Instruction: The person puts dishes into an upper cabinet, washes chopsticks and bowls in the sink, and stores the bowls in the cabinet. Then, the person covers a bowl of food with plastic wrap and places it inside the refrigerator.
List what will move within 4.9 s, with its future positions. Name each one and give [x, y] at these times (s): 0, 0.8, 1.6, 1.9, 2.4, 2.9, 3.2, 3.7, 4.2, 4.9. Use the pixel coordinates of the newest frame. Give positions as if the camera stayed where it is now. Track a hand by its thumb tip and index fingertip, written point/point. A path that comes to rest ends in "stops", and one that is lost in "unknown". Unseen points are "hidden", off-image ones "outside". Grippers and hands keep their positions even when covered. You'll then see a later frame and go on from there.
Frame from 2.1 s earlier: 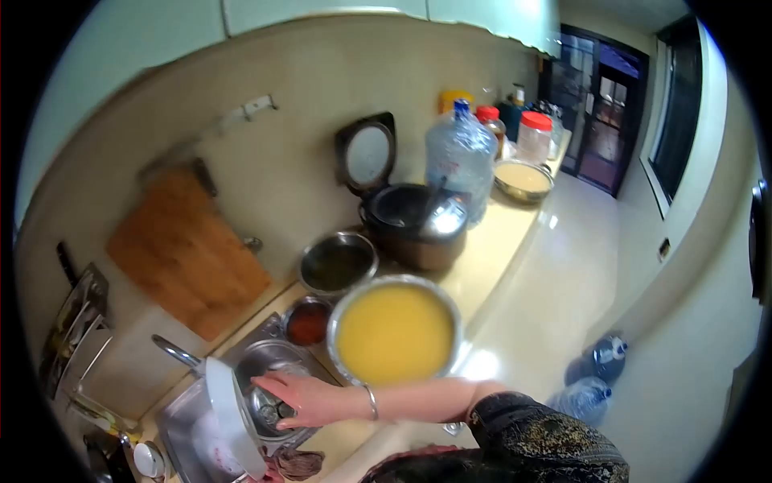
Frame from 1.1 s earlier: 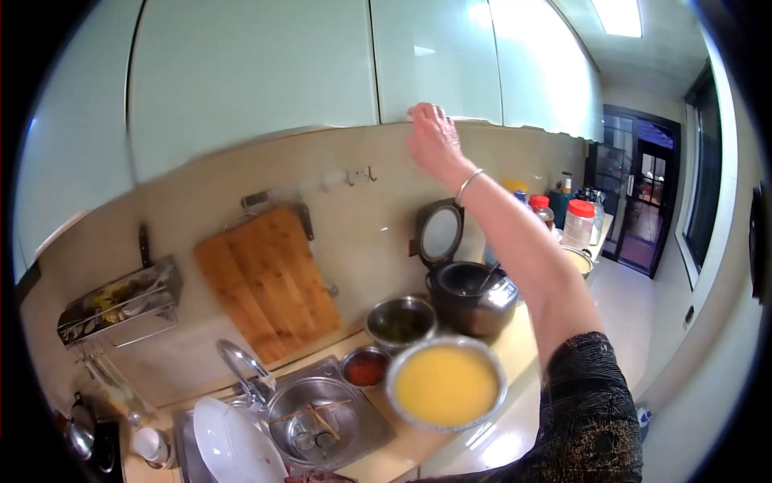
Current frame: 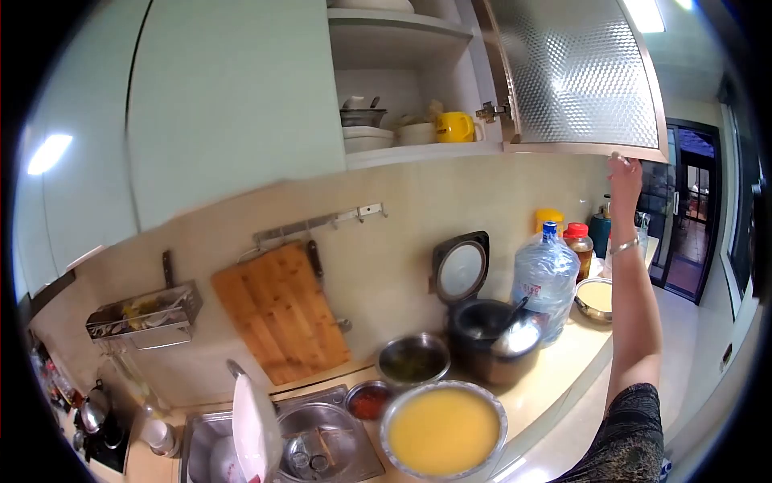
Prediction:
large white oval serving dish: [255, 429] [378, 392] [439, 392] [440, 345] [516, 194] [489, 98] [467, 102] [430, 95] [424, 114] [413, 92]
left-hinged cabinet door: [235, 97] [235, 97] [56, 132] [48, 156] [94, 144] stops
oval stainless steel dish: [361, 117] [361, 117] [361, 117] [361, 117] [361, 117] [347, 118] [348, 117] [352, 109] [352, 113] [342, 103]
left hand: [260, 481]/[258, 470] [245, 336]/[241, 319] [67, 262]/[57, 250] [59, 294]/[48, 278] [312, 118]/[313, 99] [331, 124]/[329, 116] [333, 116]/[330, 113] [332, 94]/[331, 94] [332, 102]/[329, 98] [328, 93]/[326, 91]
right hand: [607, 160]/[613, 158] [469, 381]/[471, 376] [528, 366]/[541, 348] [537, 322]/[565, 305] [586, 191]/[606, 165] [548, 108]/[558, 80] [517, 106]/[525, 76] [464, 93]/[469, 68] [457, 112]/[460, 89] [442, 91]/[444, 68]

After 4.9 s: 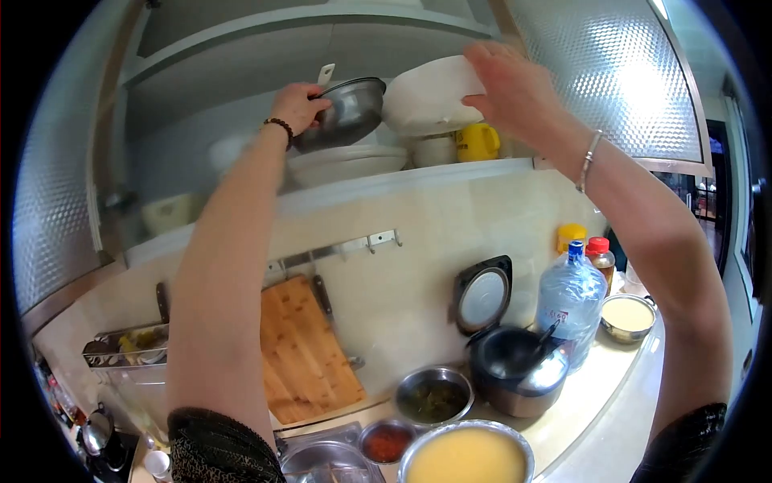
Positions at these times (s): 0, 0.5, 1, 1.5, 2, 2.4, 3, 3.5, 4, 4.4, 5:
large white oval serving dish: [437, 97] [355, 122] [349, 126] [336, 138] [336, 148] [335, 145] [340, 142] [348, 145] [345, 147] [347, 147] [354, 142]
oval stainless steel dish: [344, 112] [338, 96] [351, 101] [346, 106] [339, 111] [345, 114] [348, 98] [347, 107] [333, 107] [337, 107] [331, 102]
left hand: [329, 103]/[325, 101] [332, 96]/[327, 88] [310, 107]/[312, 102] [313, 112]/[313, 107] [307, 114]/[308, 110] [312, 123]/[313, 114] [324, 111]/[323, 101] [323, 110]/[320, 103] [310, 102]/[305, 93] [316, 130]/[312, 104] [310, 125]/[305, 100]
right hand: [475, 96]/[476, 65] [390, 118]/[381, 94] [321, 139]/[318, 114] [324, 135]/[319, 120] [316, 136]/[308, 123] [329, 140]/[322, 133] [346, 128]/[334, 118] [337, 139]/[332, 137] [337, 147]/[334, 144] [343, 150]/[345, 141] [336, 140]/[336, 140]

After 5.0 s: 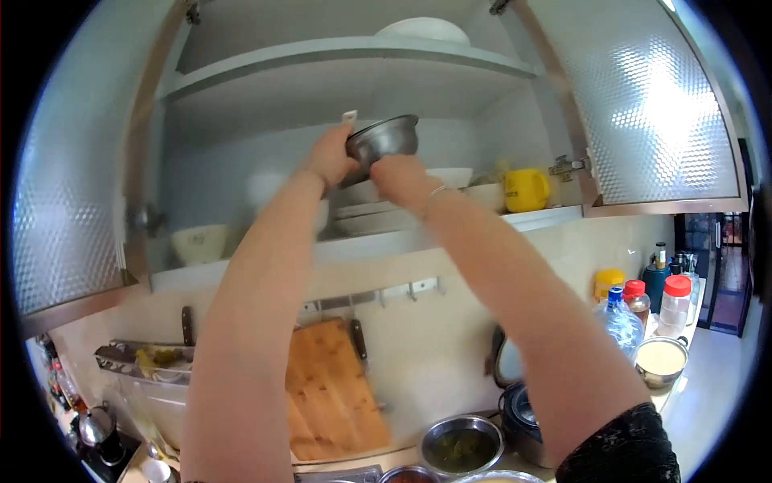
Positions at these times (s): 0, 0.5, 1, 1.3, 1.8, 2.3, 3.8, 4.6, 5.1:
large white oval serving dish: [404, 187] [413, 186] [406, 189] [399, 188] [400, 181] [394, 179] [392, 153] [412, 162] [415, 176]
oval stainless steel dish: [381, 142] [386, 153] [376, 149] [383, 155] [385, 146] [382, 144] [381, 128] [398, 134] [404, 148]
left hand: [358, 166]/[353, 139] [353, 173]/[354, 146] [348, 174]/[343, 150] [354, 177]/[350, 153] [375, 195]/[364, 134] [372, 193]/[376, 125] [362, 167]/[356, 139] [381, 172]/[374, 144] [388, 185]/[383, 152]
right hand: [385, 184]/[384, 183] [373, 184]/[371, 188] [390, 189]/[384, 186] [424, 184]/[418, 179] [424, 175]/[418, 166] [422, 178]/[417, 166] [425, 215]/[418, 203] [480, 177]/[484, 177] [466, 179]/[466, 175]

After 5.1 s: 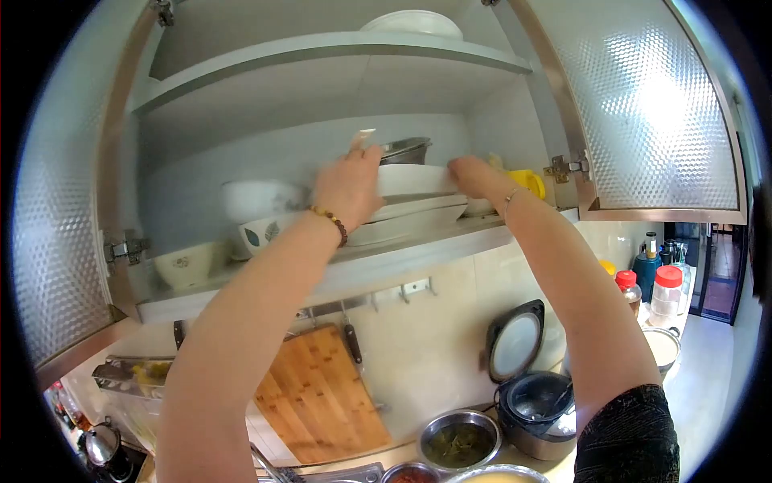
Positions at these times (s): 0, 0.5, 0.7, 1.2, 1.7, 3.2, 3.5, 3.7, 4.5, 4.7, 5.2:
large white oval serving dish: [404, 182] [402, 190] [397, 195] [393, 195] [393, 197] [359, 205] [358, 200] hidden hidden hidden [366, 208]
oval stainless steel dish: [392, 153] [398, 164] [393, 168] [390, 167] [386, 168] [368, 182] stops
left hand: [376, 198]/[369, 161] [386, 198]/[373, 163] [385, 190]/[375, 172] [381, 171]/[373, 167] [349, 192]/[354, 174] unknown
right hand: [457, 182]/[457, 176] [446, 192]/[448, 181] [432, 197]/[437, 183] [431, 178]/[441, 166] [449, 190]/[457, 188] [409, 196]/[397, 186] [413, 190]/[410, 182] [424, 205]/[423, 189] [415, 214]/[417, 202] [420, 194]/[420, 183] [422, 202]/[428, 204]

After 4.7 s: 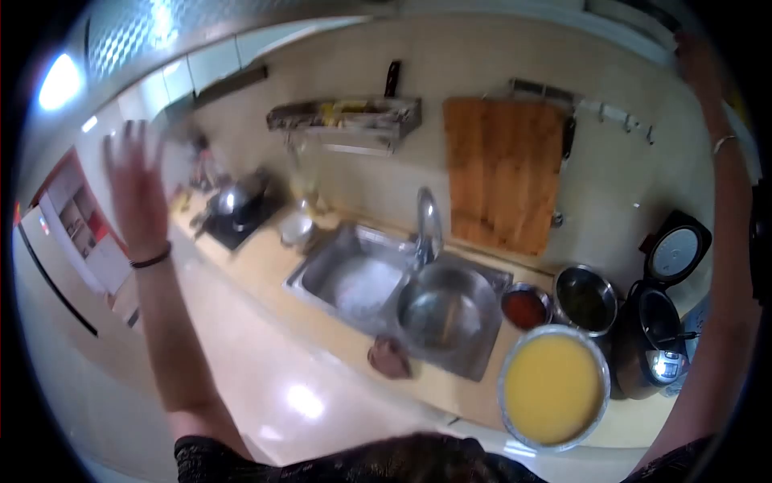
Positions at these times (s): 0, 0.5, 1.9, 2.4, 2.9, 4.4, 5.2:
bunch of wooden chopsticks: [448, 321] [448, 321] [448, 321] [448, 321] hidden [452, 291] [458, 286]
left hand: [130, 166]/[116, 136] [113, 117]/[103, 98] [378, 288]/[386, 281] [389, 303]/[395, 300] [431, 292]/[434, 288] [427, 246]/[431, 238] [442, 295]/[447, 300]
right hand: [673, 40]/[673, 33] [679, 39]/[681, 46] [481, 294]/[484, 293] [455, 307]/[460, 305] [459, 300]/[459, 302] [450, 266]/[445, 268] [468, 255]/[465, 257]

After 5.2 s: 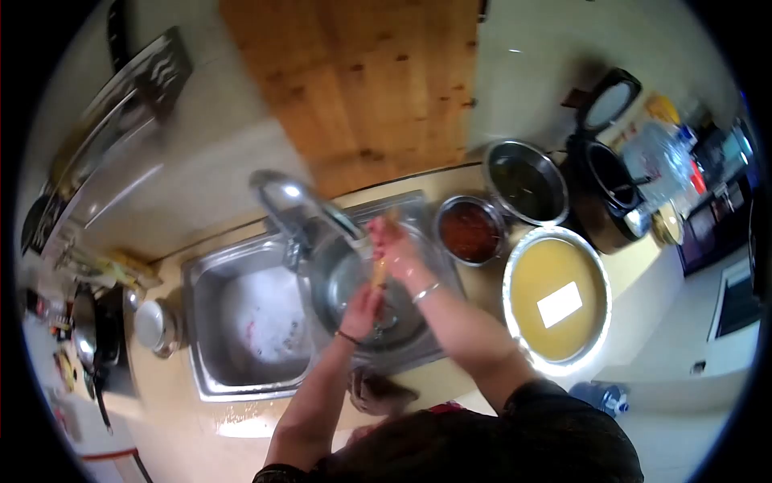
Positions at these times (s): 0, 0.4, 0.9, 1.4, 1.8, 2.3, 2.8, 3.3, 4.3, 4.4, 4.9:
bunch of wooden chopsticks: [381, 260] [369, 272] [382, 274] [354, 287] [422, 257] [375, 296] [179, 417] [166, 394] [174, 396] stops
small white bowl: [152, 324] [152, 324] [152, 324] [152, 324] [152, 324] [152, 324] [152, 324] [158, 328] [378, 293] [378, 286] [368, 288]
brown bowl: [166, 338] [166, 338] [166, 338] [166, 338] [166, 338] [166, 338] [166, 338] [169, 340] [385, 321] [385, 316] [397, 305]
left hand: [375, 290]/[382, 288] [354, 291]/[362, 298] [347, 292]/[351, 292] [310, 282]/[317, 294] [357, 256]/[367, 258] [336, 326]/[328, 314] [203, 433]/[204, 435] [184, 407]/[180, 411] [351, 293]/[341, 289] [350, 285]/[340, 278] [355, 304]/[361, 301]
right hand: [377, 224]/[373, 226] [358, 261]/[355, 268] [394, 243]/[384, 257] [382, 252]/[371, 264] [428, 242]/[419, 249] [386, 270]/[386, 274] [214, 339]/[220, 338] [187, 338]/[188, 329] [408, 314]/[407, 301] [408, 310]/[407, 297] [410, 308]/[408, 294]

